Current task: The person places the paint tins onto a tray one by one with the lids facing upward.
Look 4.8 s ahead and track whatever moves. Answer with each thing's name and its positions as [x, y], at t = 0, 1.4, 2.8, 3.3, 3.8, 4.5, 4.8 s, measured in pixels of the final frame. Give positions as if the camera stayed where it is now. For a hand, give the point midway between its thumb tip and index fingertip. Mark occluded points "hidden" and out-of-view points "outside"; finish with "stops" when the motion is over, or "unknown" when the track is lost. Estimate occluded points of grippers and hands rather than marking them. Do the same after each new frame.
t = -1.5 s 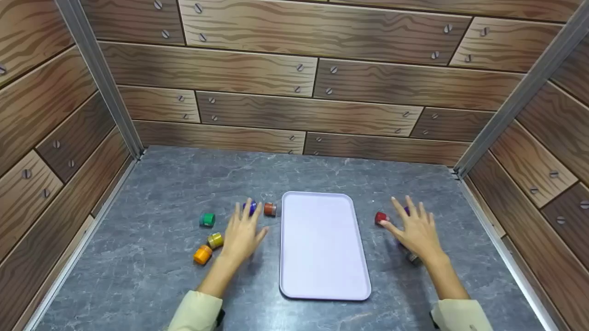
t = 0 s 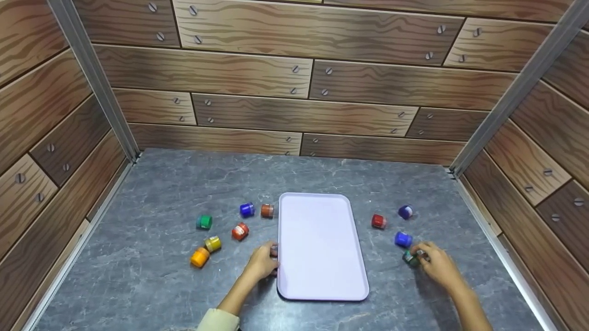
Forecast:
dark green paint tin: [410, 257] [408, 258] [397, 255] [386, 254] [374, 255] [361, 257] [357, 257]
right hand: [420, 257] [412, 260] [400, 256] [388, 256] [377, 257] [365, 259] [361, 259]

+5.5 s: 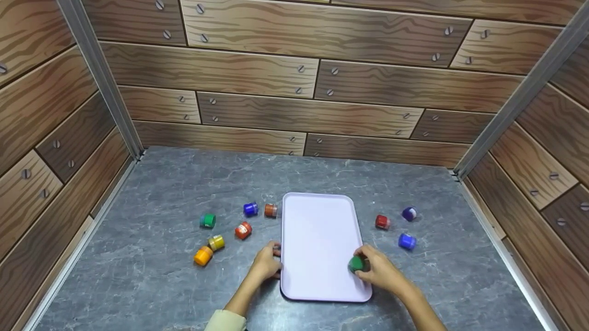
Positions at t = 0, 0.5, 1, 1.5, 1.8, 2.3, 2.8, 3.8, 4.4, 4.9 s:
right hand: [362, 266] [361, 267] [364, 261] [390, 249] [408, 245] [413, 241] [412, 237] [410, 238] [408, 241] [405, 243]

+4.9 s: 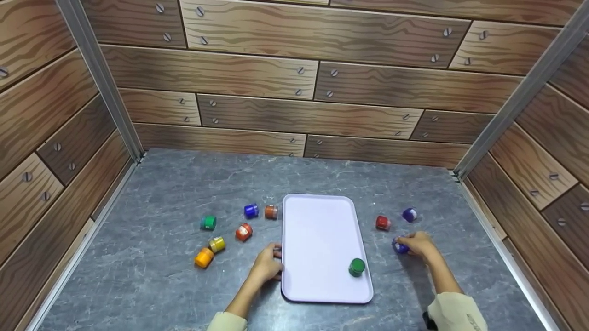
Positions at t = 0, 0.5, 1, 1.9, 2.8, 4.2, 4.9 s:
blue paint tin: [400, 246] [399, 248] [394, 246] [380, 246] [370, 269] [365, 286] [362, 288]
right hand: [406, 244] [404, 246] [399, 244] [385, 246] [374, 268] [371, 286] [368, 288]

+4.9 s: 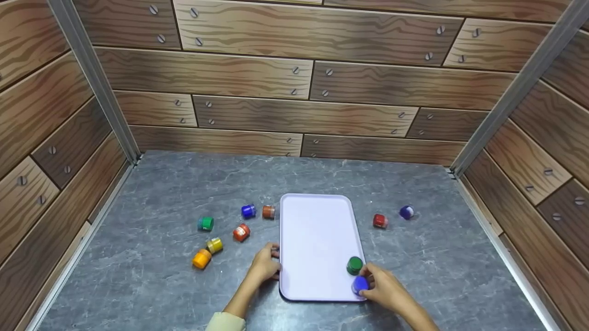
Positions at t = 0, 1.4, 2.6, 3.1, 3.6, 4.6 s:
right hand: [366, 286] [389, 226] [383, 221] stops

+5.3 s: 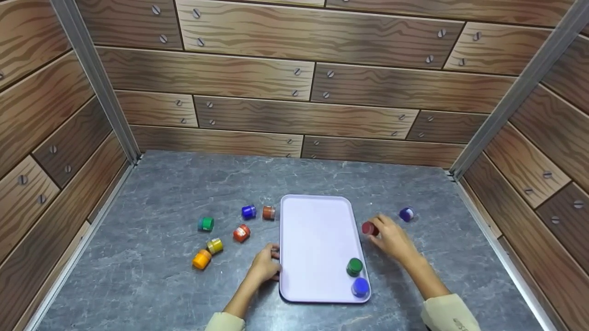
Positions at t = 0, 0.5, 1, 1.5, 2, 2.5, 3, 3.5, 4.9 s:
dark red paint tin: [370, 229] [361, 234] [353, 239] [353, 241] [352, 246] stops
right hand: [374, 233] [365, 237] [358, 241] [357, 243] [356, 249] [358, 248] [368, 238] [395, 222] [406, 220]

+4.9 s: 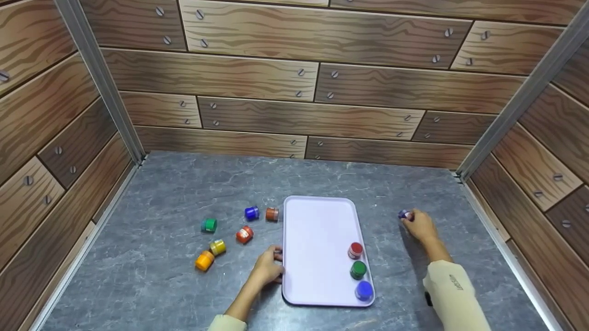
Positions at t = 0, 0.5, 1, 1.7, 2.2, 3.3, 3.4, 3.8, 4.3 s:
purple paint tin: [406, 215] [406, 214] [403, 214] [399, 215] [394, 219] [371, 221] [369, 221] [360, 223] [356, 225]
right hand: [411, 222] [413, 216] [408, 218] [402, 220] [397, 223] [374, 225] [372, 225] [365, 225] [360, 225]

